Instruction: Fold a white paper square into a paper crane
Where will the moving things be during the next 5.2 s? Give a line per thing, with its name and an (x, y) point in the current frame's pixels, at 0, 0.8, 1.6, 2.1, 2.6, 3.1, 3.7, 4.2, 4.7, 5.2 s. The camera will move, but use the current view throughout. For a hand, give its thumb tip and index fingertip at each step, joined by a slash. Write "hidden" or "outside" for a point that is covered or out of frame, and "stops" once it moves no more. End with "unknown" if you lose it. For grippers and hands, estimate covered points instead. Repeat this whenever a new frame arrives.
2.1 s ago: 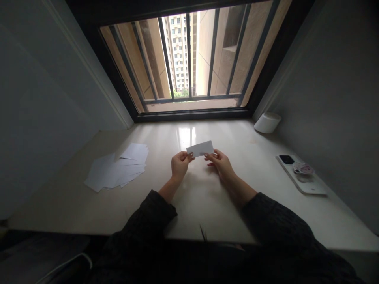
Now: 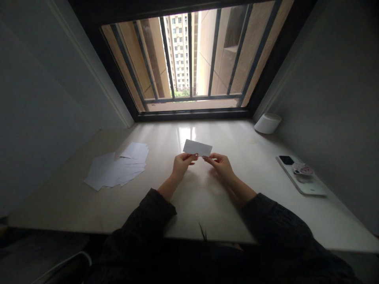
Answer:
white folded paper square: (197, 148) (203, 148) (200, 150) (200, 151) (202, 154) (198, 151) (205, 153) (203, 155) (202, 157) (194, 151)
left hand: (197, 155)/(197, 156) (194, 153)/(194, 156) (191, 152)/(188, 143) (190, 151)/(189, 151) (191, 151)/(189, 152) (184, 147)/(181, 146) (192, 151)/(191, 147) (194, 153)/(191, 147) (194, 153)/(190, 147) (198, 156)/(184, 142)
right hand: (204, 159)/(207, 162) (211, 154)/(212, 158) (208, 156)/(210, 161) (207, 157)/(210, 162) (204, 163)/(209, 146) (209, 155)/(208, 157) (216, 149)/(214, 153) (212, 152)/(212, 152) (214, 151)/(215, 145) (208, 156)/(206, 149)

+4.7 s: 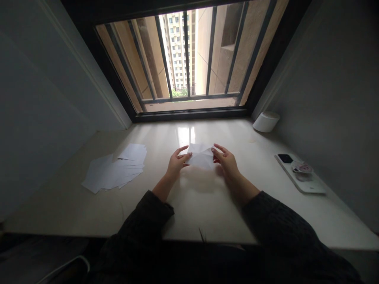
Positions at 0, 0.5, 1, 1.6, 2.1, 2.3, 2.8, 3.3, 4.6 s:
white folded paper square: (201, 157) (193, 152) (198, 154) (198, 155) (200, 156) stops
left hand: (193, 154)/(188, 148) (196, 156)/(182, 142) (191, 152)/(191, 153) (194, 155)/(194, 155) (195, 157)/(190, 147) (195, 155)/(196, 152) (197, 156)/(195, 150) (196, 155)/(196, 153) (198, 157)/(199, 153)
right hand: (212, 150)/(213, 144) (206, 156)/(205, 148) (209, 154)/(207, 149) (205, 158)/(205, 151) (203, 159)/(206, 147) (204, 158)/(207, 147) (203, 158)/(206, 149) (203, 158)/(204, 152) (200, 161)/(199, 155)

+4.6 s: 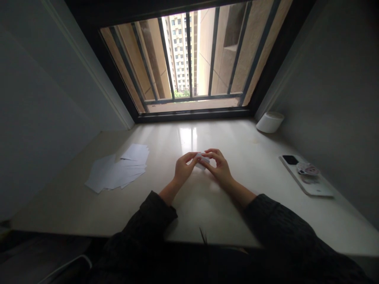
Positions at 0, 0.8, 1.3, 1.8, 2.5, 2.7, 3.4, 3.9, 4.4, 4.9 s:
left hand: (200, 158)/(201, 154) (191, 152)/(193, 152) (201, 159)/(200, 152) (200, 158)/(200, 152) (200, 158)/(199, 154) (200, 158)/(200, 155) (201, 161)/(200, 167) (200, 160)/(200, 166) (199, 160)/(198, 166) (199, 160)/(197, 166)
right hand: (202, 162)/(202, 156) (201, 161)/(203, 162) (208, 156)/(206, 151) (209, 156)/(205, 152) (205, 158)/(204, 151) (206, 158)/(204, 153) (206, 158)/(205, 154) (203, 164)/(204, 152) (206, 162)/(203, 153) (208, 160)/(203, 152)

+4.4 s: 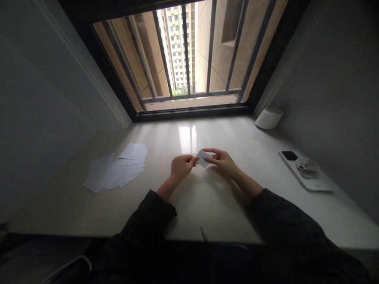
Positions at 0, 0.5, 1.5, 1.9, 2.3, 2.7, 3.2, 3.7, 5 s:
white folded paper square: (204, 159) (202, 159) (201, 152) (202, 153) (200, 152) stops
left hand: (198, 157)/(197, 164) (198, 157)/(196, 164) (200, 155)/(202, 161) (201, 156)/(201, 162) (199, 155)/(199, 161) (201, 160)/(201, 160) (200, 157)/(200, 159) (197, 155)/(197, 161) (195, 153)/(196, 156)
right hand: (205, 159)/(202, 151) (207, 157)/(202, 149) (201, 160)/(202, 160) (203, 160)/(203, 163) (205, 156)/(202, 160) (205, 155)/(206, 161) (200, 162)/(202, 162) (202, 162)/(204, 164) (201, 164)/(201, 150)

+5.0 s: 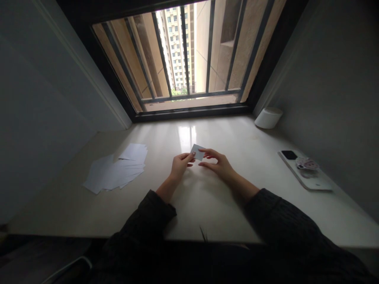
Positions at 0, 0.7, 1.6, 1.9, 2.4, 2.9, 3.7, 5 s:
left hand: (195, 153)/(196, 156) (197, 155)/(198, 158) (198, 156)/(198, 152) (201, 158)/(200, 154) (198, 155)/(197, 152) stops
right hand: (201, 164)/(200, 150) (204, 159)/(201, 152) (204, 157)/(204, 153) stops

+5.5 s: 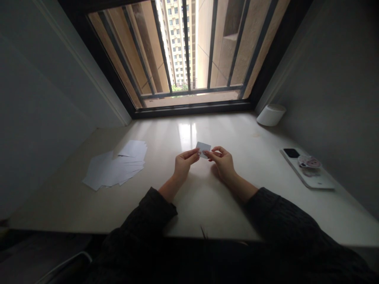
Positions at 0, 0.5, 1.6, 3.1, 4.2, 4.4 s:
left hand: (200, 154)/(198, 149) (200, 154)/(194, 148) (202, 154)/(204, 156) (196, 151)/(194, 146) (197, 152)/(196, 150) (198, 152)/(197, 151)
right hand: (206, 152)/(212, 152) (207, 152)/(216, 154) (205, 154)/(211, 150) (201, 161)/(199, 152) (205, 155)/(205, 151) (205, 154)/(205, 150)

